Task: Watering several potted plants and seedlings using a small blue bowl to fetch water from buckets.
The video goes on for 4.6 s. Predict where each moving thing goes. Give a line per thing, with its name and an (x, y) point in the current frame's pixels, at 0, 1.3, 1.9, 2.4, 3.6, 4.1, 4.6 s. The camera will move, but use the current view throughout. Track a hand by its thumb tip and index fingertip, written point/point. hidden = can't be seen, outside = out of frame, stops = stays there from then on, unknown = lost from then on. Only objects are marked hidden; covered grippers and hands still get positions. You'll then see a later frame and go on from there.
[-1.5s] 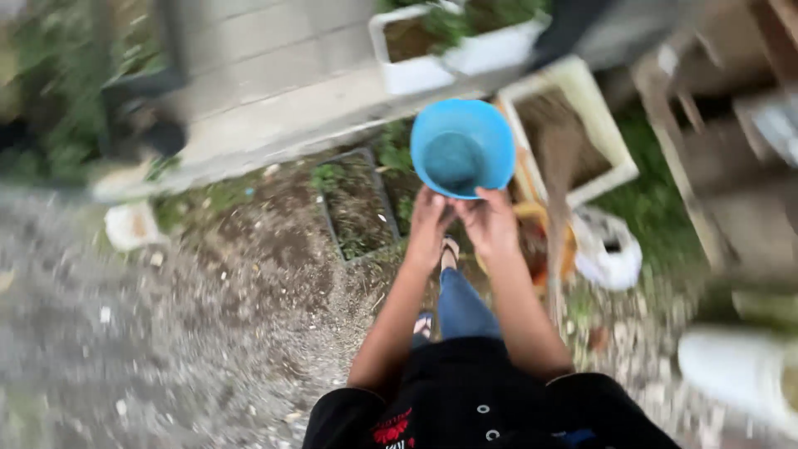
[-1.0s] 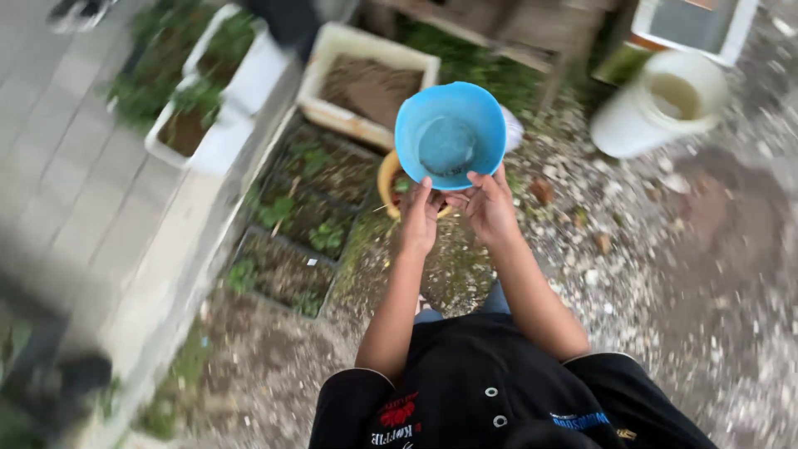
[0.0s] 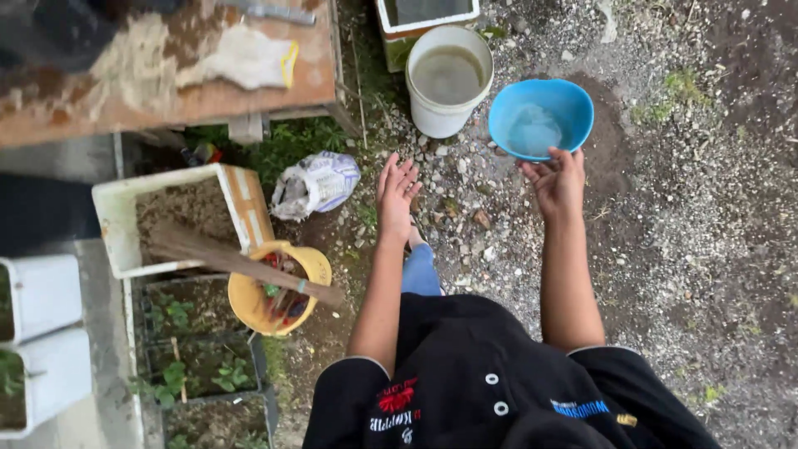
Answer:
small blue plastic bowl: (540, 120) (412, 100) (433, 38) (405, 111) outside outside outside
left hand: (393, 170)/(396, 157) (364, 97)/(362, 100) (366, 71)/(361, 74) (370, 175)/(356, 175) outside outside outside
right hand: (553, 150)/(563, 135) (428, 105)/(429, 95) (461, 44)/(455, 31) (446, 105)/(419, 92) (279, 424)/(259, 429) outside outside

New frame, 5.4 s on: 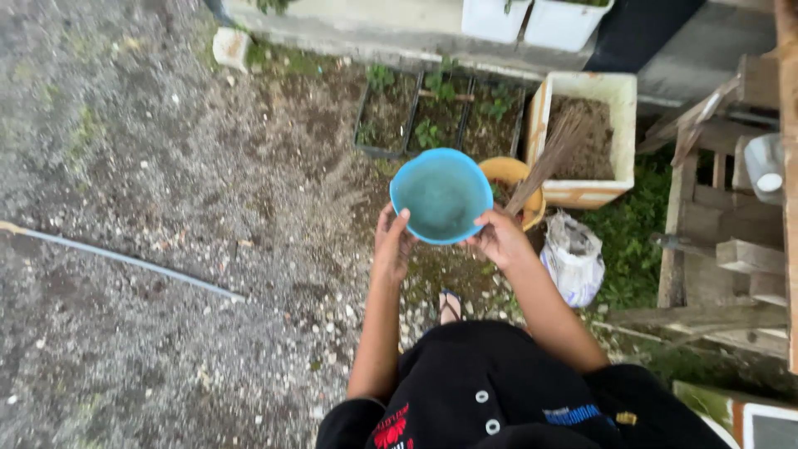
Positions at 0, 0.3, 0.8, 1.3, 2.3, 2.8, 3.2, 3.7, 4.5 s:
small blue plastic bowl: (441, 196) (441, 197) (454, 194) (502, 180) (535, 126) (562, 100) (581, 56) (606, 48) (582, 4)
left hand: (405, 210)/(399, 201) (404, 211)/(398, 202) (400, 211)/(392, 196) (375, 195)/(372, 185) (358, 112)/(365, 106) (373, 92)/(378, 88) (416, 65)/(420, 64) (412, 63)/(414, 60) (411, 61)/(412, 59)
right hand: (478, 219)/(469, 204) (477, 221)/(469, 205) (489, 220)/(480, 210) (526, 214)/(522, 199) (537, 159)/(541, 147) (563, 121)/(566, 114) (580, 79)/(583, 75) (603, 61)/(627, 57) (580, 13)/(608, 6)

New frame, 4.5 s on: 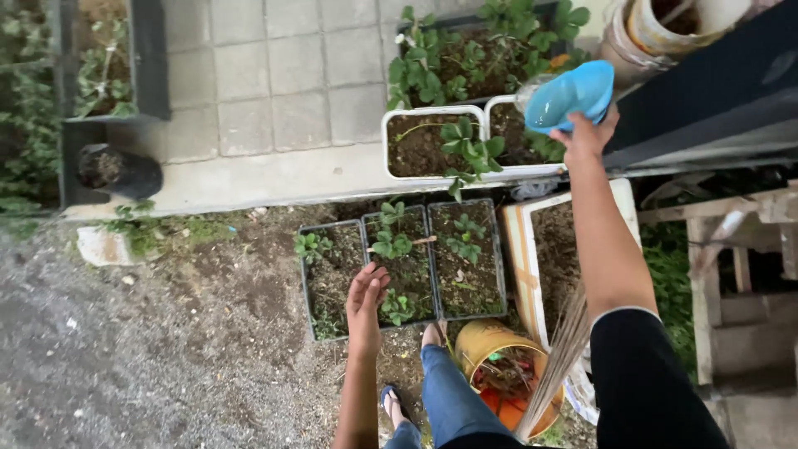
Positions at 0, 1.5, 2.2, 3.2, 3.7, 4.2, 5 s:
small blue plastic bowl: (570, 97) outside outside outside outside outside outside
left hand: (374, 281)/(373, 265) outside outside outside outside outside outside
right hand: (571, 114)/(606, 95) outside outside outside outside outside outside

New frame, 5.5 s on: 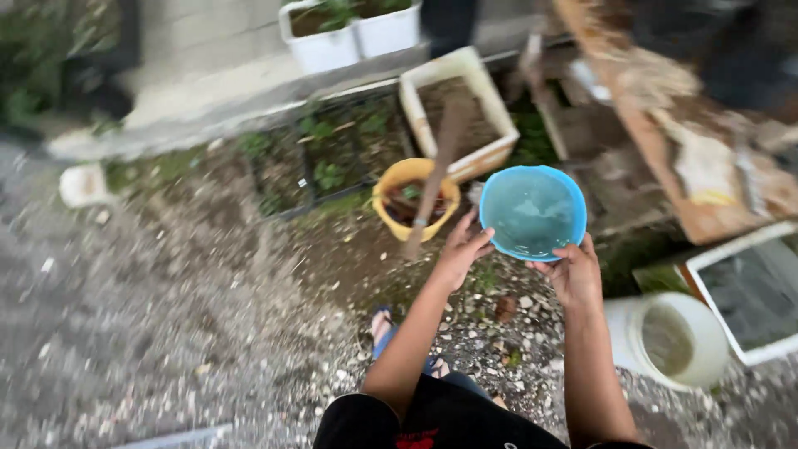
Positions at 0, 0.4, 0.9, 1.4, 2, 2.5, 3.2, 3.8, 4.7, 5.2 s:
small blue plastic bowl: (532, 213) (407, 175) (322, 112) (306, 74) (316, 53) (314, 50) (300, 46) (302, 49) (339, 68) (386, 56)
left hand: (490, 230)/(482, 206) (362, 202)/(356, 181) (273, 134)/(276, 126) (274, 91)/(277, 85) (282, 62)/(290, 58) (280, 57)/(288, 47) (264, 52)/(270, 43) (265, 53)/(276, 48) (276, 65)/(291, 66) (257, 89)/(269, 95)
right hand: (557, 249)/(563, 229) (437, 204)/(437, 181) (355, 141)/(353, 135) (330, 91)/(339, 75) (334, 78)/(347, 67) (330, 73)/(344, 65) (320, 72)/(333, 62) (320, 74)/(334, 61) (349, 91)/(363, 78) (392, 77)/(405, 69)

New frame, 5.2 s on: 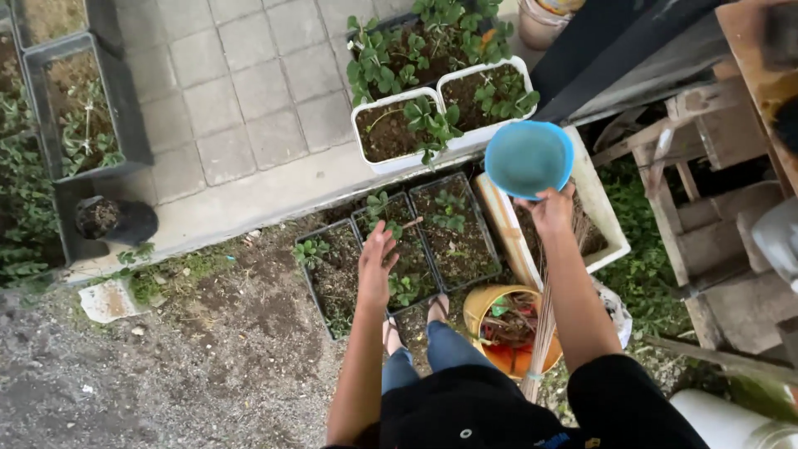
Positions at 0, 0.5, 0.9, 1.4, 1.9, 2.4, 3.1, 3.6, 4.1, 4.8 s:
small blue plastic bowl: (529, 160) (535, 106) (564, 101) (500, 99) (442, 83) (489, 80) (477, 164) (520, 316) outside outside
left hand: (379, 236)/(381, 224) (369, 234)/(371, 225) (369, 230)/(372, 221) (367, 232)/(366, 220) (352, 241)/(351, 229) (349, 244)/(348, 232) (388, 250)/(387, 234) (474, 326)/(471, 299) (641, 441)/(635, 394) outside
right hand: (539, 191)/(555, 179) (539, 128)/(540, 114) (559, 118)/(583, 116) (512, 113)/(531, 102) (453, 100)/(470, 79) (492, 92)/(515, 69) (493, 197)/(495, 185) (540, 364)/(551, 332) outside outside

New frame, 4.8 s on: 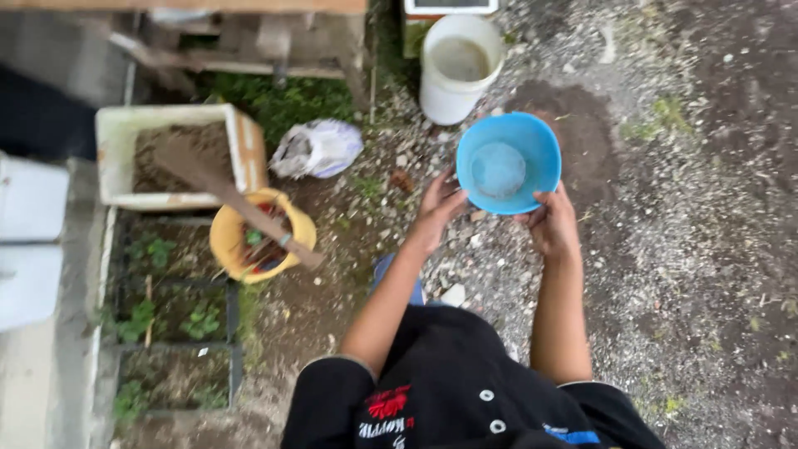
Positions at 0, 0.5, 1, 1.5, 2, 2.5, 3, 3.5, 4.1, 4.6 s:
small blue plastic bowl: (507, 163) (537, 61) (475, 28) (445, 60) (453, 27) (421, 53) (283, 152) (108, 260) (13, 360) (22, 399)
left hand: (461, 191)/(453, 167) (425, 91)/(421, 82) (393, 59)/(383, 64) (389, 94)/(378, 103) (395, 86)/(384, 97) (385, 189)/(369, 194) (346, 378)/(330, 382) outside outside outside
right hand: (537, 189)/(538, 168) (552, 91)/(570, 76) (474, 45)/(496, 16) (454, 69)/(454, 50) (472, 36)/(463, 26) (456, 59)/(433, 42) (327, 146)/(301, 140) (155, 246)/(138, 251) (66, 349)/(46, 344) (57, 398)/(48, 387)

